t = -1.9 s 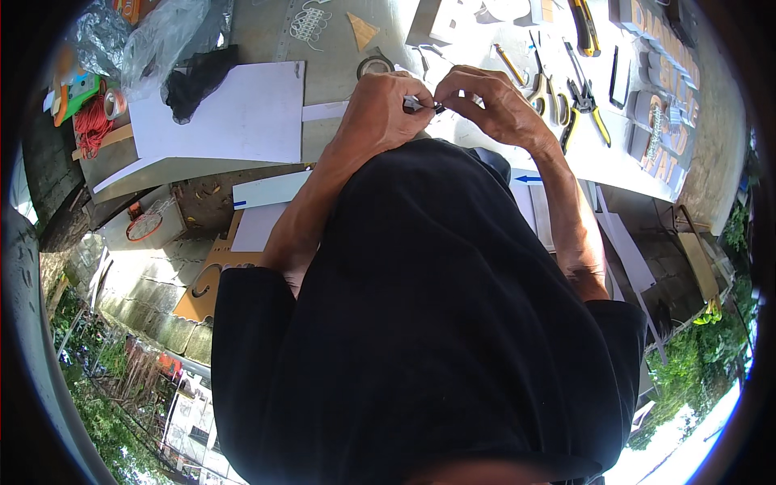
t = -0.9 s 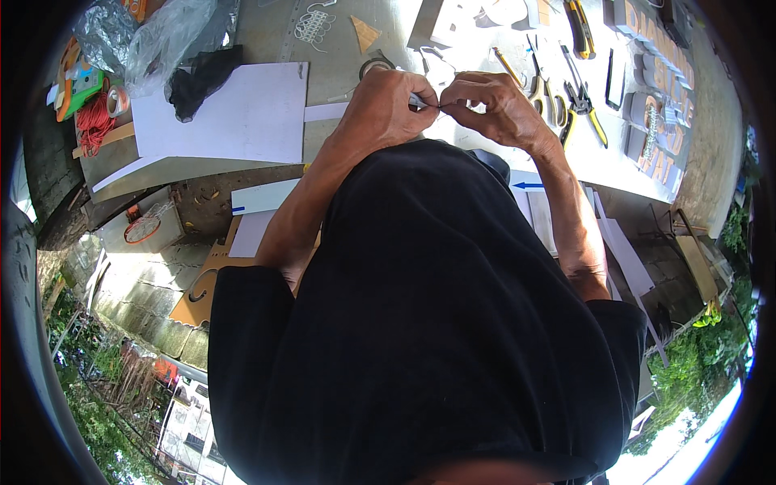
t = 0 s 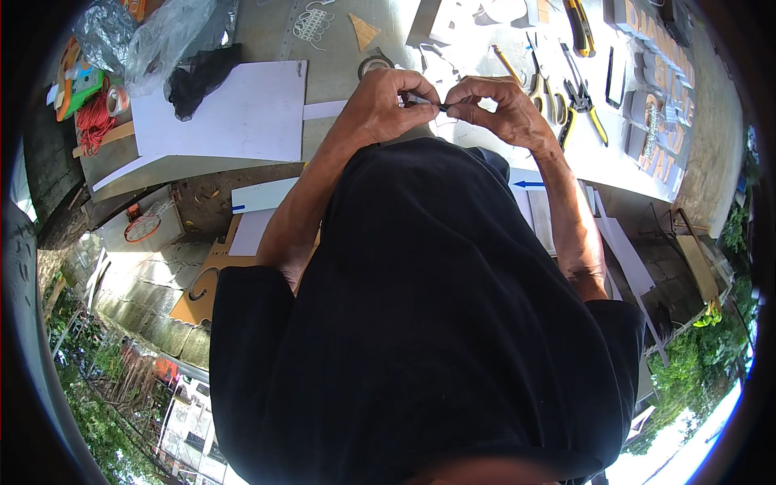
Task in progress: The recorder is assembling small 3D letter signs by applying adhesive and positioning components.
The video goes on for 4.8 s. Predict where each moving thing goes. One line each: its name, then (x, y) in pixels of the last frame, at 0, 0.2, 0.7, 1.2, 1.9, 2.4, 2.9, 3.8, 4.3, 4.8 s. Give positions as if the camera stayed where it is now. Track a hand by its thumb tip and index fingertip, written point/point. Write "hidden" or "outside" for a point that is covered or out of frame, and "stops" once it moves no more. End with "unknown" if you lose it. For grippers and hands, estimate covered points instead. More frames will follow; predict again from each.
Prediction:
left hand: (436, 115)/(433, 104) (432, 113)/(431, 104) (435, 120)/(430, 110) (436, 123)/(430, 111) (434, 127)/(432, 113) (433, 132)/(432, 118) (432, 131)/(433, 122) (430, 114)/(433, 108) (426, 116)/(430, 109) (427, 129)/(423, 121)
right hand: (451, 114)/(445, 106) (452, 117)/(444, 106) (453, 112)/(445, 95) (452, 115)/(444, 103) (452, 110)/(438, 103) (449, 122)/(438, 109) (449, 121)/(440, 113) (445, 111)/(441, 108) (445, 119)/(439, 111) (441, 126)/(438, 116)

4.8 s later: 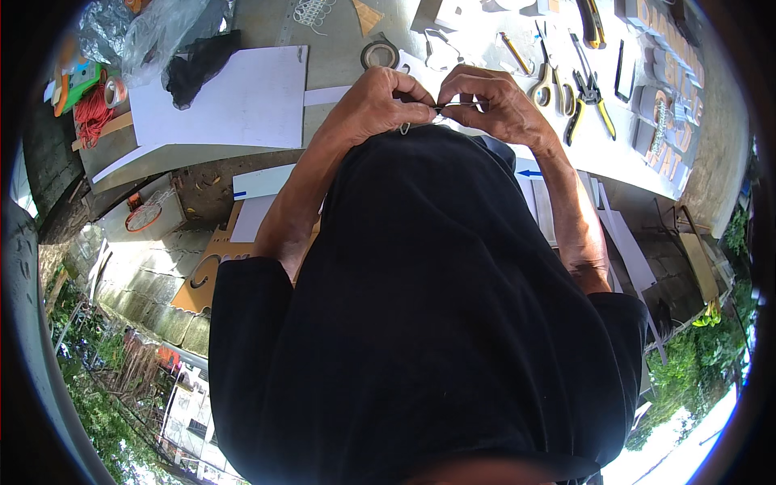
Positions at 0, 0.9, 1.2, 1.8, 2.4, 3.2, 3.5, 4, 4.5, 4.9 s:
white wired LED string: (440, 108) (433, 112) (431, 114) (429, 121) stops
short piece of black tape: (438, 108) (430, 110) (428, 112) (426, 119) (423, 122) (418, 122) (424, 122) stops
left hand: (431, 116)/(427, 107) (424, 120)/(423, 113) (422, 119)/(423, 112) (418, 126)/(419, 120) (417, 130)/(422, 120) (415, 126)/(421, 118) (419, 124)/(420, 119) (424, 127)/(422, 120) (418, 123)/(424, 120) (417, 120)/(425, 115)
right hand: (445, 114)/(443, 103) (441, 110)/(438, 106) (442, 109)/(435, 98) (440, 116)/(423, 107) (443, 120)/(427, 119) (443, 121)/(422, 116) (440, 109)/(427, 97) (432, 113)/(421, 98) (444, 123)/(428, 108) (438, 125)/(424, 107)

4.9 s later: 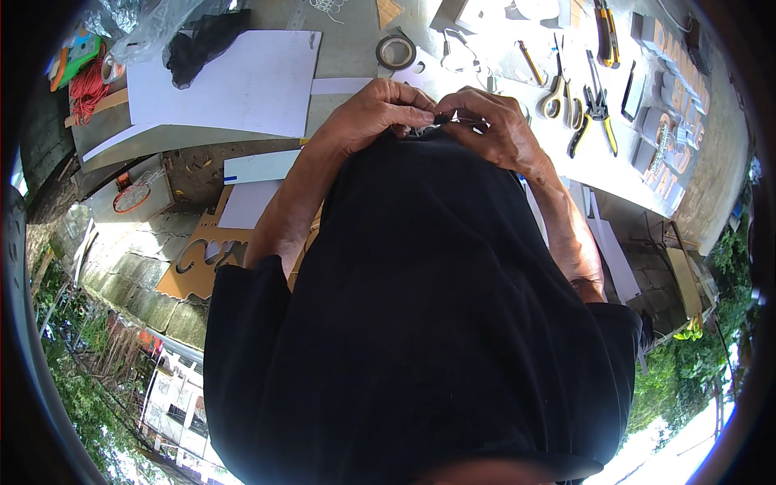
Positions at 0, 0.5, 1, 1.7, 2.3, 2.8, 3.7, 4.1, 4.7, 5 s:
left hand: (429, 120)/(436, 117) (433, 127)/(435, 120) (440, 132)/(437, 120) (429, 123)/(432, 118) (429, 128)/(424, 118) (431, 123)/(433, 109) (427, 124)/(434, 117) (433, 125)/(438, 118) (440, 129)/(442, 118) (437, 124)/(437, 118)
right hand: (450, 128)/(439, 109) (449, 121)/(444, 114) (452, 122)/(450, 119) (446, 125)/(443, 114) (446, 125)/(441, 117) (451, 119)/(450, 114) (449, 130)/(445, 115) (456, 126)/(448, 113) (454, 125)/(454, 124) (451, 125)/(453, 125)

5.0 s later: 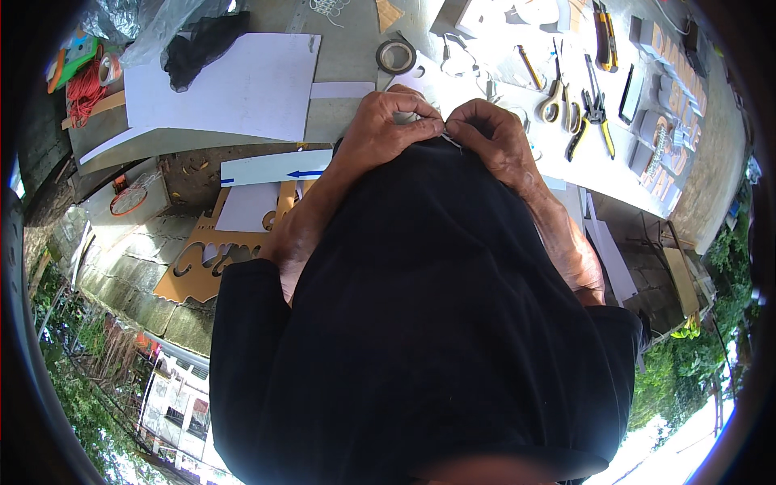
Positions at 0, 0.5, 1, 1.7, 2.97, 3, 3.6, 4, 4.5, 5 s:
white wired LED string: (447, 137) (443, 129) (448, 124) (443, 105) (467, 71) (469, 69) (472, 65) (450, 52) (430, 55) (438, 50)
left hand: (437, 129)/(438, 123) (436, 122)/(435, 120) (440, 125)/(444, 109) (439, 106)/(437, 84) (389, 57)/(381, 27) (383, 51)/(376, 22) (468, 53)/(457, 45) (410, 39)/(418, 35) (419, 58)/(427, 47) (431, 62)/(427, 53)
right hand: (451, 131)/(453, 130) (451, 128)/(454, 117) (455, 124)/(461, 118) (461, 98)/(462, 96) (478, 129)/(470, 113) (486, 130)/(476, 114) (495, 67)/(492, 61) (503, 56)/(507, 27) (433, 49)/(442, 34) (450, 52)/(447, 46)

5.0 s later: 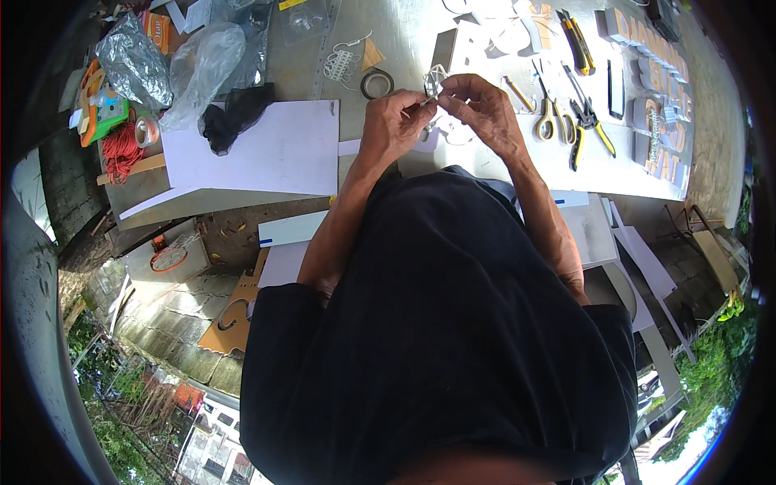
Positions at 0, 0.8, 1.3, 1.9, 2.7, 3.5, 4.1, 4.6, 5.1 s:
white wired LED string: (436, 97) (467, 105) (478, 112) (469, 111) (461, 116) (457, 119) (454, 115) (452, 110) (450, 109)
left hand: (433, 109)/(429, 101) (455, 120)/(449, 102) (452, 125)/(458, 115) (457, 135)/(459, 129) (456, 140)/(455, 134) (461, 149)/(461, 139) (453, 140)/(456, 132) (444, 138)/(451, 131) (446, 135)/(455, 130)
right hand: (445, 97)/(443, 92) (470, 113)/(467, 106) (498, 112)/(491, 101) (475, 131)/(469, 122) (477, 124)/(467, 121) (470, 137)/(464, 135) (470, 136)/(466, 120) stops

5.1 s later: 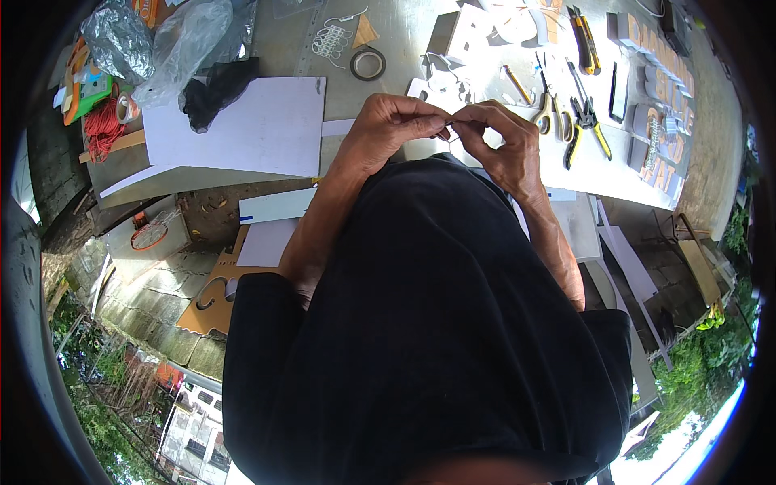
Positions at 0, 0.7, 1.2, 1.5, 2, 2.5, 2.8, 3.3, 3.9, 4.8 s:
roll of black electrical tape: (367, 64) (367, 64) (367, 64) (367, 64) (368, 65) (427, 104) (427, 114) (427, 130) (418, 155) (419, 160)
white wired LED string: (446, 96) (449, 91) (452, 88) (445, 88) (448, 88) (442, 75) stops
left hand: (438, 122)/(448, 117) (439, 128)/(443, 121) (428, 121)/(427, 118) (425, 105)/(413, 88) (384, 76)/(362, 49) (429, 135)/(422, 56) (433, 144)/(411, 44) (428, 157)/(418, 61) (430, 173)/(426, 139) (432, 177)/(440, 128)
right hand: (461, 127)/(460, 114) (455, 128)/(455, 120) (444, 128)/(446, 121) (450, 115)/(453, 109) (468, 98)/(466, 91) (452, 81)/(439, 78) (453, 95)/(438, 85) (453, 113)/(448, 109) (456, 142)/(454, 137) (458, 119)/(461, 116)

